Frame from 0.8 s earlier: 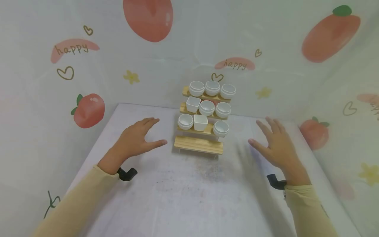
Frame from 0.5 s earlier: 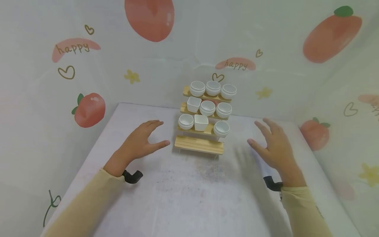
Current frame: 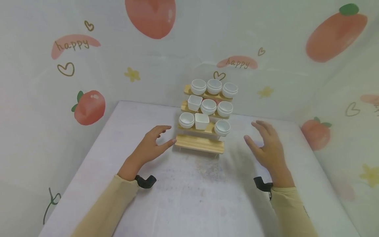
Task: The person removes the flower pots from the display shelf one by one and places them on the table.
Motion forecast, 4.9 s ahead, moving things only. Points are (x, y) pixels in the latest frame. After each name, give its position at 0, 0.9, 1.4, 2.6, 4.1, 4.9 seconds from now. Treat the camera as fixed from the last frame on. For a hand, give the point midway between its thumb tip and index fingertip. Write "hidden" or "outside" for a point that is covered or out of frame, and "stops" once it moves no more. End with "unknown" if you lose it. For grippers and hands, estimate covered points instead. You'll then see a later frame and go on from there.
round white flower pot: (222, 128) (222, 128) (222, 128) (222, 128) (227, 129) (237, 127)
left hand: (171, 135) (178, 137) (180, 140) stops
right hand: (248, 131) (238, 127) (231, 126) (222, 127) (228, 128) (237, 126)

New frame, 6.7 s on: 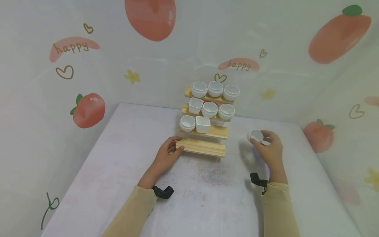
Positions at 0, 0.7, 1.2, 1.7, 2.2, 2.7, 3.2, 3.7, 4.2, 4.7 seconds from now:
round white flower pot: (255, 137) (256, 141) (255, 142) (255, 144) (255, 145) (254, 144) (252, 147) stops
right hand: (256, 136) (256, 140) (255, 141) (254, 142) (254, 143) (256, 141) (252, 130) (240, 118) (230, 112) (226, 110)

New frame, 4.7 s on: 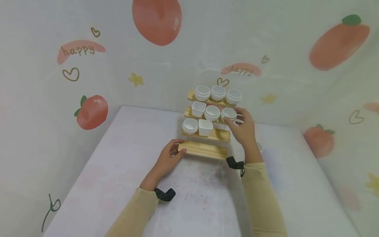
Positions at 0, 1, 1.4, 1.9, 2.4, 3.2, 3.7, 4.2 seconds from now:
round white flower pot: (229, 115) (229, 116) (231, 116) (236, 119) (239, 121) (242, 127) (240, 133) (238, 138)
right hand: (228, 113) (229, 114) (231, 114) (235, 117) (240, 119) (242, 125) (240, 131) (238, 137)

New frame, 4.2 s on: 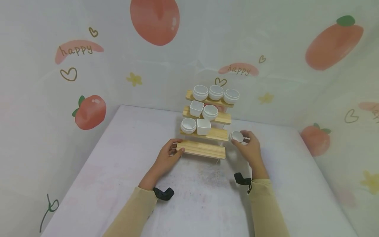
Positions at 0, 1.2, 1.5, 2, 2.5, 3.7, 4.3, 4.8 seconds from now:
right hand: (236, 136) (234, 140) (234, 140) (233, 141) (233, 141) (234, 136) (226, 127) (212, 127)

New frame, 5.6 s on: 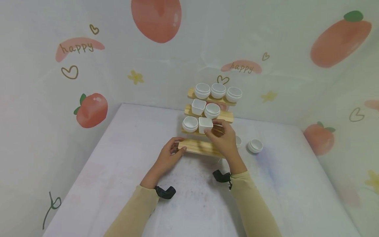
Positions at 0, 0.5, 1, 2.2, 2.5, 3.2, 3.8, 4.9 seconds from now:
square white flower pot: (205, 125) (205, 125) (205, 126) (211, 129) (213, 130) (215, 130) (219, 130) (233, 130)
right hand: (207, 127) (206, 126) (206, 127) (211, 131) (214, 132) (216, 132) (220, 132) (234, 132)

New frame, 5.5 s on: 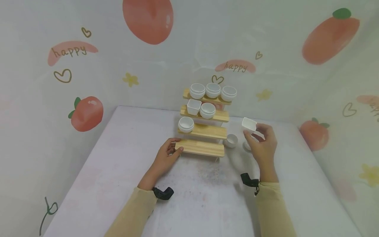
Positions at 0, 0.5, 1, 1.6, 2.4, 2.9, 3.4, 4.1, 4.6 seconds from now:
square white flower pot: (249, 126) (264, 128) (270, 135) (271, 139) (267, 143) stops
right hand: (251, 129) (266, 131) (272, 139) (273, 140) (270, 143) (269, 144) stops

